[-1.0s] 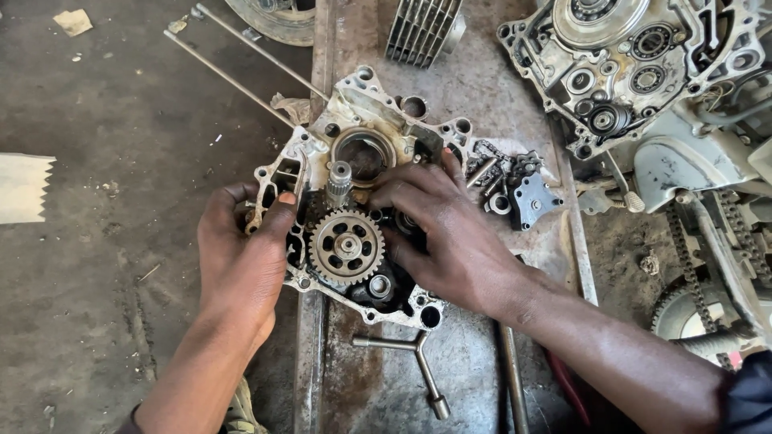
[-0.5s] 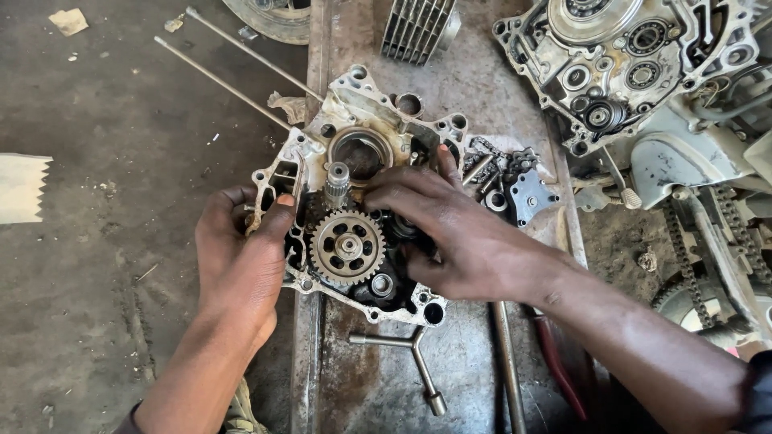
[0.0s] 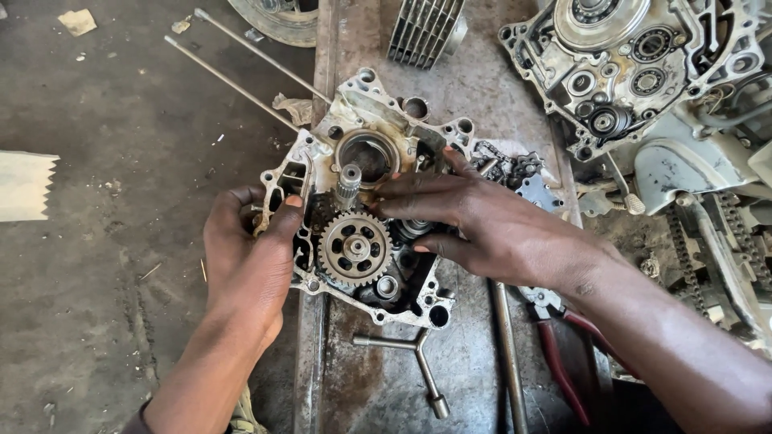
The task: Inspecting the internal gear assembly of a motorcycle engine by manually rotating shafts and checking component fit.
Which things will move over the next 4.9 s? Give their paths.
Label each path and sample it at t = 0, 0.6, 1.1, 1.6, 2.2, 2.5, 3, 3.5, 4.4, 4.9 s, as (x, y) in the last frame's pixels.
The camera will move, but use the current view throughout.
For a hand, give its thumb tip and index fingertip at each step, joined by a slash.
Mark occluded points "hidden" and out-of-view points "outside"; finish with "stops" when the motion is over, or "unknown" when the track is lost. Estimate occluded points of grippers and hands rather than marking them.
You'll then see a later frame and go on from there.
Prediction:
engine crankcase half with gears and two long studs: (368, 206) (368, 207) (367, 206) (368, 207) (367, 205) (361, 208) (355, 207) stops
splined steel transmission shaft: (349, 187) (349, 187) (349, 187) (349, 187) (349, 187) (349, 187) (323, 182) (322, 181) (321, 183) (310, 179)
left hand: (297, 200)/(271, 192) (295, 200)/(270, 193) (296, 201)/(272, 193) (295, 198)/(272, 193) (294, 200)/(270, 194) (290, 203)/(272, 202) (324, 186)/(352, 160) (339, 187)/(343, 165) (322, 188)/(351, 172) (306, 181)/(343, 170)
right hand: (416, 259)/(369, 208) (401, 255)/(378, 222) (393, 264)/(365, 204) (395, 257)/(370, 209) (396, 239)/(373, 210) (385, 235)/(361, 204) (383, 237)/(356, 208) (382, 236)/(356, 207) (381, 236)/(353, 209) (396, 258)/(361, 191)

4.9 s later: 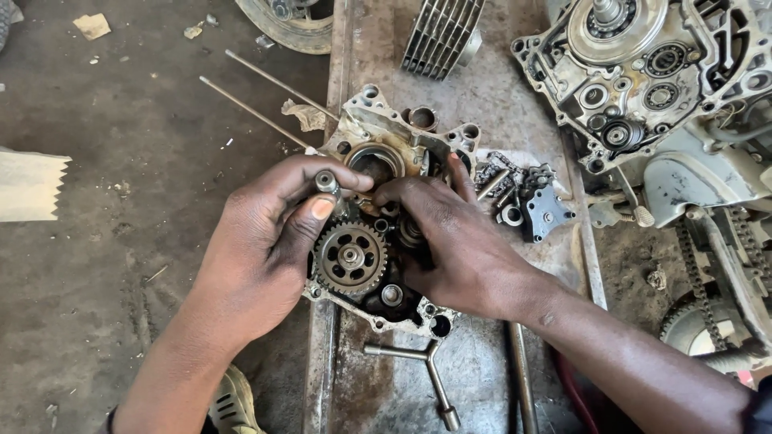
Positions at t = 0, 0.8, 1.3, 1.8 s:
left hand: (326, 192)/(362, 182) (318, 185)/(331, 167) (320, 178)/(328, 168) (326, 179)/(335, 167)
right hand: (408, 268)/(375, 202) (407, 272)/(370, 202) (412, 282)/(374, 178) (410, 279)/(371, 182)

